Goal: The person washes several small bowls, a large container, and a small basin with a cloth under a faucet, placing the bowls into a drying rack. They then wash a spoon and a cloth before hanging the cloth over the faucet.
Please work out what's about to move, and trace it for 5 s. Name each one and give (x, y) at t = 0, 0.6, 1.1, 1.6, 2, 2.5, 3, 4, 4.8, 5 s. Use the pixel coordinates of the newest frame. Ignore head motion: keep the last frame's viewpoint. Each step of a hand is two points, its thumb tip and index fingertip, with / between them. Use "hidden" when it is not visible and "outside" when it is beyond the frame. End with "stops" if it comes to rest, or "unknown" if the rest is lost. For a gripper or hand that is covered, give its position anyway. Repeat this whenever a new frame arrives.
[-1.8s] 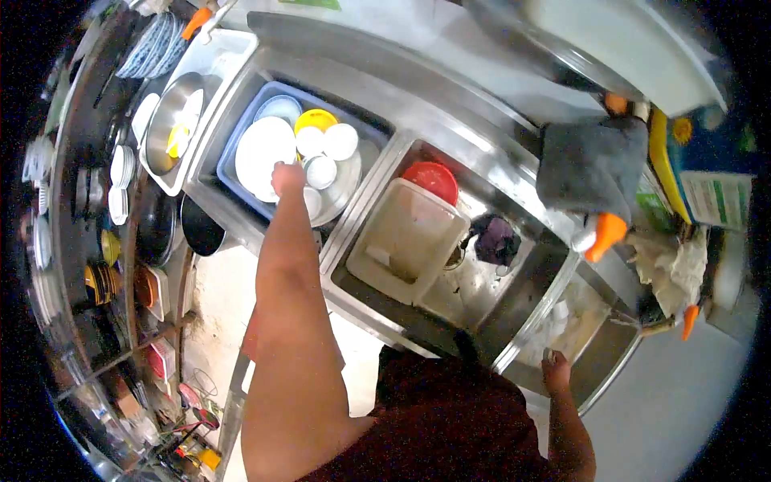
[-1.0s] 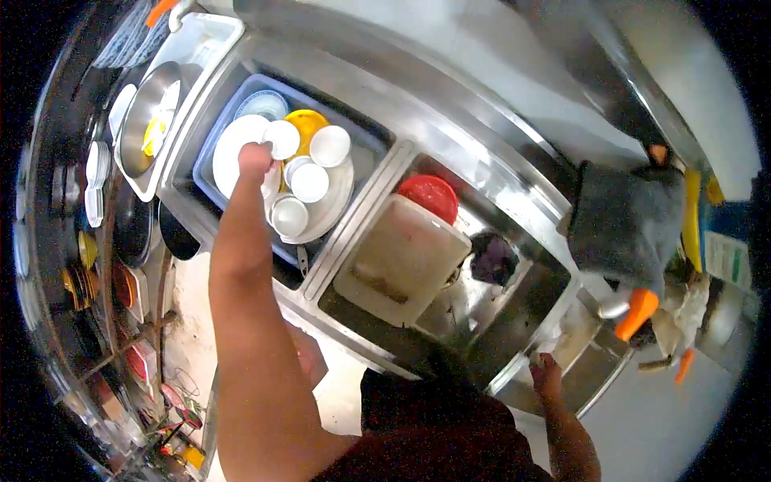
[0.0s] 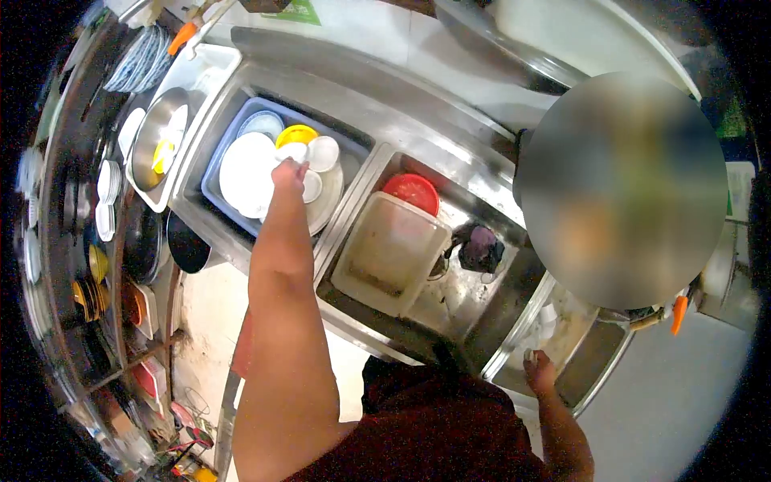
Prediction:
small white cup: hidden (553, 341) (553, 341) (541, 345) (603, 306) (593, 310) (601, 312) (606, 318) (597, 323) (582, 314)
off-white dishcloth: (530, 357) (535, 374) (564, 401) (570, 396) (610, 337) (606, 322) (603, 317) (602, 319) (598, 327) (595, 328)
left hand: (296, 160)/(295, 159) (512, 288)/(516, 277) (543, 324)/(553, 313) (540, 351)/(543, 323) (590, 320)/(599, 285) (606, 292)/(601, 288) (618, 293)/(613, 297) (613, 300)/(611, 302) (608, 303)/(603, 307) (597, 288)/(597, 294)
right hand: (525, 362)/(531, 354) (536, 372)/(535, 366) (570, 400)/(567, 395) (579, 393)/(573, 387) (624, 337)/(615, 328) (592, 335)/(601, 321) (594, 330)/(598, 321) (589, 330)/(595, 319) (587, 336)/(592, 325) (586, 337)/(593, 328)

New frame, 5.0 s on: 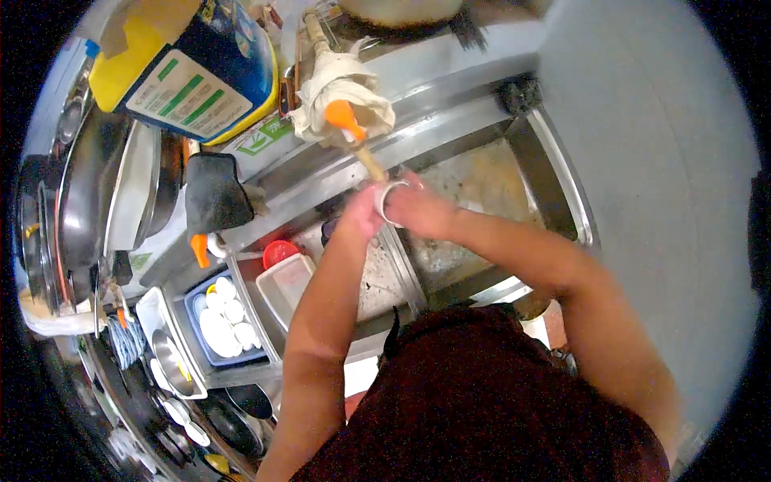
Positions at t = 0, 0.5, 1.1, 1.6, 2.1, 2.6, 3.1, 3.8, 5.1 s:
small white cup: (392, 202) (390, 198) (362, 197) (372, 198) (372, 199) (377, 195) (378, 197) (399, 204) hidden
off-white dishcloth: (395, 204) (390, 202) (370, 198) (396, 208) (371, 196) (382, 193) (385, 194) (398, 220) (468, 238)
left hand: (379, 172)/(393, 172) (375, 172)/(387, 172) (361, 186)/(368, 182) (342, 177)/(357, 195) (359, 184)/(377, 177) (385, 195)/(387, 186) (362, 182)/(372, 180) (379, 179)/(389, 179) (252, 305)/(255, 303)
right hand: (399, 219)/(388, 208) (392, 213)/(384, 205) (367, 206)/(371, 189) (378, 177)/(381, 174) (378, 205)/(374, 188) (379, 188)/(373, 177) (377, 206)/(376, 195) (398, 224)/(393, 213) (465, 247)/(472, 236)

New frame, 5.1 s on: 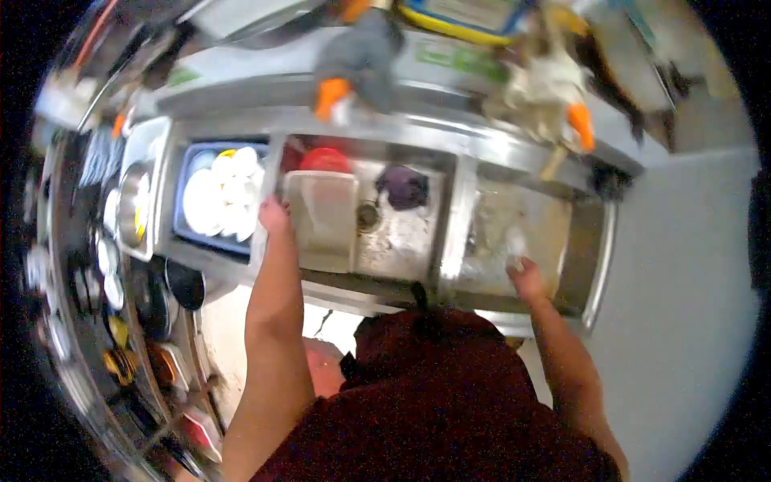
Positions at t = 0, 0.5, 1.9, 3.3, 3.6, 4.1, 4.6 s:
small white cup: (516, 239) (516, 239) (505, 177) (509, 197) (510, 196) (514, 192) (509, 184)
off-white dishcloth: (516, 263) (548, 294) (547, 198) hidden hidden hidden hidden
left hand: (275, 196)/(279, 196) (501, 260)/(505, 253) (494, 168)/(509, 162) (520, 173)/(518, 178) (523, 174)/(520, 178) (518, 163)/(518, 167) (521, 166)/(522, 170)
right hand: (510, 269)/(518, 263) (540, 292)/(543, 289) (553, 199)/(548, 190) (503, 214)/(499, 201) (507, 214)/(500, 198) (510, 208)/(508, 191) (507, 209)/(504, 193)

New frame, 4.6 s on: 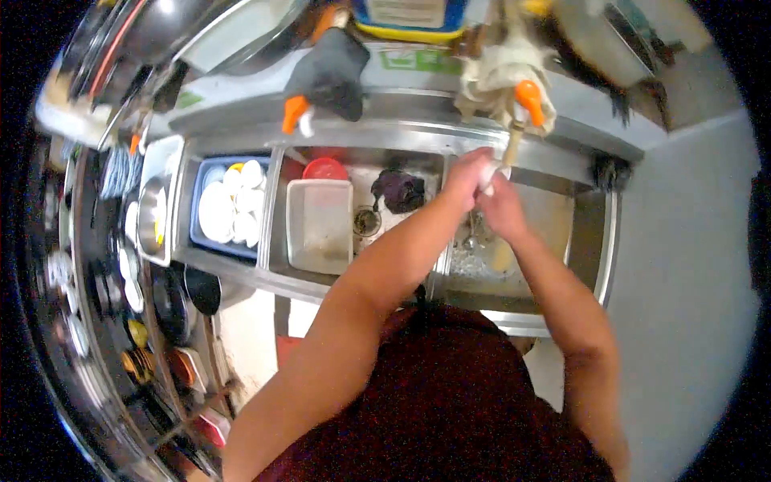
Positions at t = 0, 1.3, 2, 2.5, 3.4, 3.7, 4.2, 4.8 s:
small white cup: (489, 178) (475, 163) (480, 176) (494, 191) (499, 186) (488, 176) (495, 214) (245, 221)
off-white dishcloth: hidden (468, 162) (482, 178) (495, 175) (491, 205) (489, 215) (515, 242) (502, 261)
left hand: (496, 158)/(500, 163) (450, 145)/(465, 160) (465, 162)/(477, 161) (477, 159)/(478, 161) (486, 162)/(490, 172) (468, 155)/(482, 162) (492, 224)/(494, 199) (240, 214)/(247, 215)
right hand: (485, 203)/(480, 187) (473, 169)/(469, 159) (487, 185)/(490, 165) (489, 167)/(486, 164) (485, 204)/(485, 187) (498, 215)/(496, 203) (514, 249)/(519, 238) (501, 264)/(506, 257)

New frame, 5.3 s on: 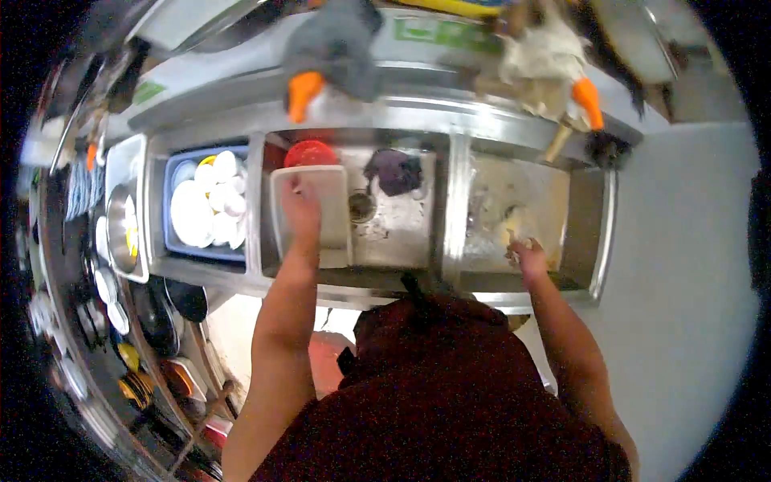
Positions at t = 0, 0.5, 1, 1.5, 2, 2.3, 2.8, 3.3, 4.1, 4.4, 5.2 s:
white soup spoon: hidden (474, 182) (447, 198) (488, 171) (492, 158) (491, 153) (504, 173) (493, 150) (487, 150) (494, 160) (489, 159)
off-white dishcloth: (517, 251) (551, 274) (566, 281) (508, 183) (494, 178) (495, 161) (505, 160) (506, 179) (531, 181) (503, 165) (514, 176)
left hand: (308, 186)/(297, 179) (488, 210)/(483, 205) (467, 208)/(465, 199) (497, 173)/(496, 170) (485, 182)/(487, 190) (490, 181)/(490, 191) (505, 193)/(503, 201) (504, 140)/(504, 141) (500, 158)/(492, 150) (504, 174)/(500, 155) (484, 180)/(478, 186)
right hand: (515, 245)/(518, 240) (552, 270)/(549, 266) (567, 279)/(564, 275) (505, 188)/(515, 161) (496, 154)/(489, 156) (507, 142)/(496, 147) (509, 142)/(499, 146) (507, 159)/(500, 164) (530, 171)/(526, 167) (501, 149)/(512, 143) (526, 153)/(510, 154)

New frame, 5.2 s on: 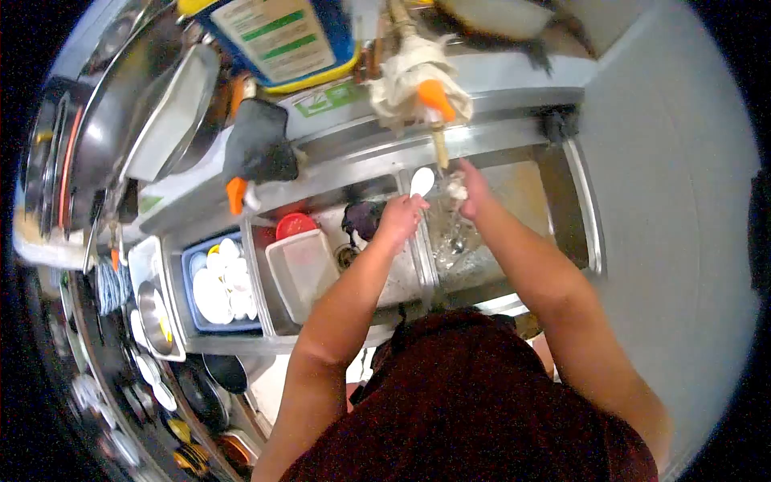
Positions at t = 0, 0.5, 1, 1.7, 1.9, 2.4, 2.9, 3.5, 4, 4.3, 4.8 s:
off-white dishcloth: (455, 189) (488, 241) (497, 249) (527, 262) (545, 266) (517, 259) (459, 263) (462, 308) (512, 336) (536, 342) (595, 347)
white rectangular plastic tub: (304, 275) (304, 275) (304, 275) (307, 279) (309, 276) (353, 258) (328, 259) (342, 269) (451, 298) (502, 299) (576, 300)
left hand: (418, 205)/(417, 212) (261, 284)/(262, 286) (242, 266)/(244, 264) (354, 277)/(347, 275) (354, 280)/(344, 278) (390, 267)/(384, 261) (314, 264)/(317, 264) (336, 288)/(332, 280) (418, 356)/(423, 353) (458, 352)/(461, 347) (493, 364)/(500, 360)
right hand: (456, 164)/(445, 170) (484, 223)/(484, 230) (493, 229)/(491, 235) (523, 243)/(520, 249) (544, 247)/(539, 252) (514, 238)/(510, 243) (445, 255)/(458, 243) (454, 291)/(453, 284) (505, 315)/(501, 302) (537, 328)/(538, 312) (592, 348)/(596, 337)

